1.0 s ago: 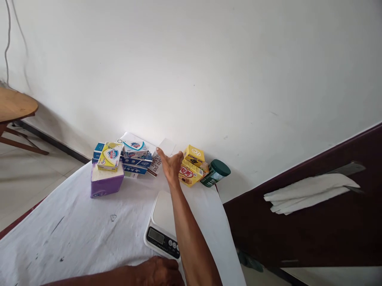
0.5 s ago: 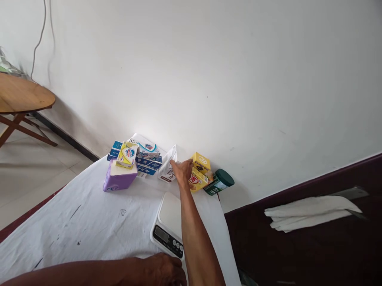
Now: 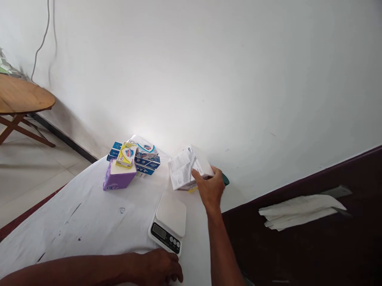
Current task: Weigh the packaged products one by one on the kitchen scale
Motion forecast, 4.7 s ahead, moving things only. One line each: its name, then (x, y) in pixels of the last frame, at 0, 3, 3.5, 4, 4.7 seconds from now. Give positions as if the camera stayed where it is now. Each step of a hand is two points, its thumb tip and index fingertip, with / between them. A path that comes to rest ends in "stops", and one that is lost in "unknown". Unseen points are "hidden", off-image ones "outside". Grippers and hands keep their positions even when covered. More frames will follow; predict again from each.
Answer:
white printed carton: (188, 168) (220, 193) stops
yellow soap box: (126, 155) (126, 155) (128, 153) (152, 164) (170, 208)
right hand: (194, 170)/(209, 166) (179, 203)/(181, 209) (113, 156)/(132, 152) (149, 175)/(160, 161) (171, 215)/(178, 198)

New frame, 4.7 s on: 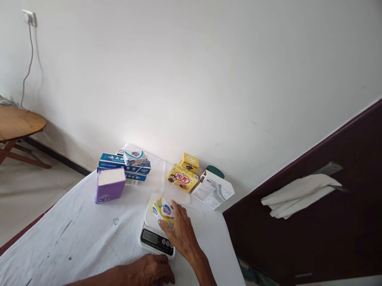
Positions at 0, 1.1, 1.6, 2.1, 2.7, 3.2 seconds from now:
yellow soap box: (164, 211) (191, 155) stops
white and blue soap box: (134, 155) (134, 155) (135, 155) (149, 165) (161, 213) (164, 213)
right hand: (164, 219)/(170, 200) (190, 157)/(196, 157) (137, 161)/(139, 145) (143, 173)/(146, 162) (158, 222)/(164, 202) (164, 221)/(166, 206)

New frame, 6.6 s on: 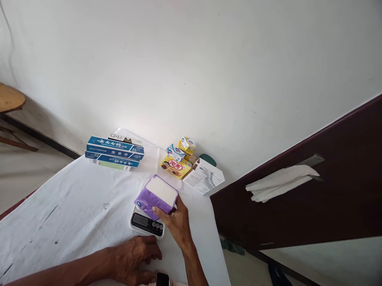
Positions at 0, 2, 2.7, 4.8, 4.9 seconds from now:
purple tissue pack: (156, 197) (172, 173) stops
blue toothpaste box: (115, 146) (117, 152) (150, 199) (202, 241) (202, 241)
blue toothpaste box: (113, 156) (113, 156) (113, 156) (119, 159) (125, 158)
right hand: (157, 207)/(166, 191) (126, 164)/(132, 154) (154, 207)/(163, 188) (116, 165)/(119, 154) (124, 169)/(129, 158)

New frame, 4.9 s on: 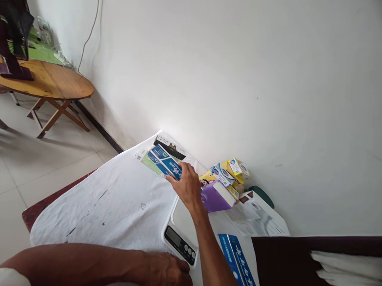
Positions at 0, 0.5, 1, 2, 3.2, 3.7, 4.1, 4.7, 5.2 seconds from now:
blue toothpaste box: (168, 164) (196, 225) (198, 226) outside outside stops
light green and white box: (151, 164) (151, 164) (151, 164) (151, 164) (162, 175) (197, 228) (199, 225) (280, 273) outside
right hand: (167, 176)/(175, 165) (194, 235)/(204, 224) (195, 238)/(202, 220) (257, 279)/(280, 277) (166, 184)/(170, 174) (199, 243)/(211, 227) (194, 234)/(206, 216) (278, 284)/(290, 278) (268, 274)/(266, 261)

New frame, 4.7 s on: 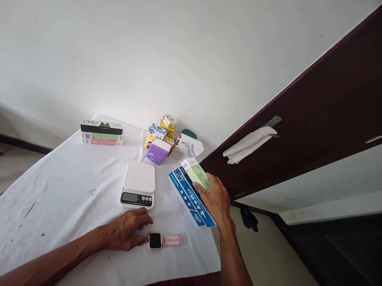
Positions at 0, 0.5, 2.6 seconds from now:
light green and white box: (198, 174) (194, 181) (194, 181)
black and white R&O box: (102, 127) (102, 127) (112, 171)
left hand: (146, 239)/(153, 228) (147, 241)/(153, 228) (144, 265)/(150, 253)
right hand: (197, 181)/(203, 173) (185, 178)/(187, 172) (116, 179)/(120, 173)

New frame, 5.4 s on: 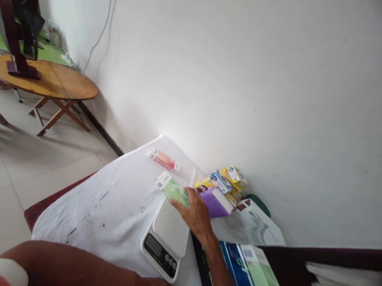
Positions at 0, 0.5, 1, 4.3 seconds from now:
light green and white box: (174, 190) (179, 226) (198, 237) outside
pink and white box: (164, 160) (164, 160) (164, 160) (203, 238)
right hand: (174, 199)/(181, 190) (172, 234)/(192, 214) (194, 253)/(208, 239) (206, 257)/(217, 244)

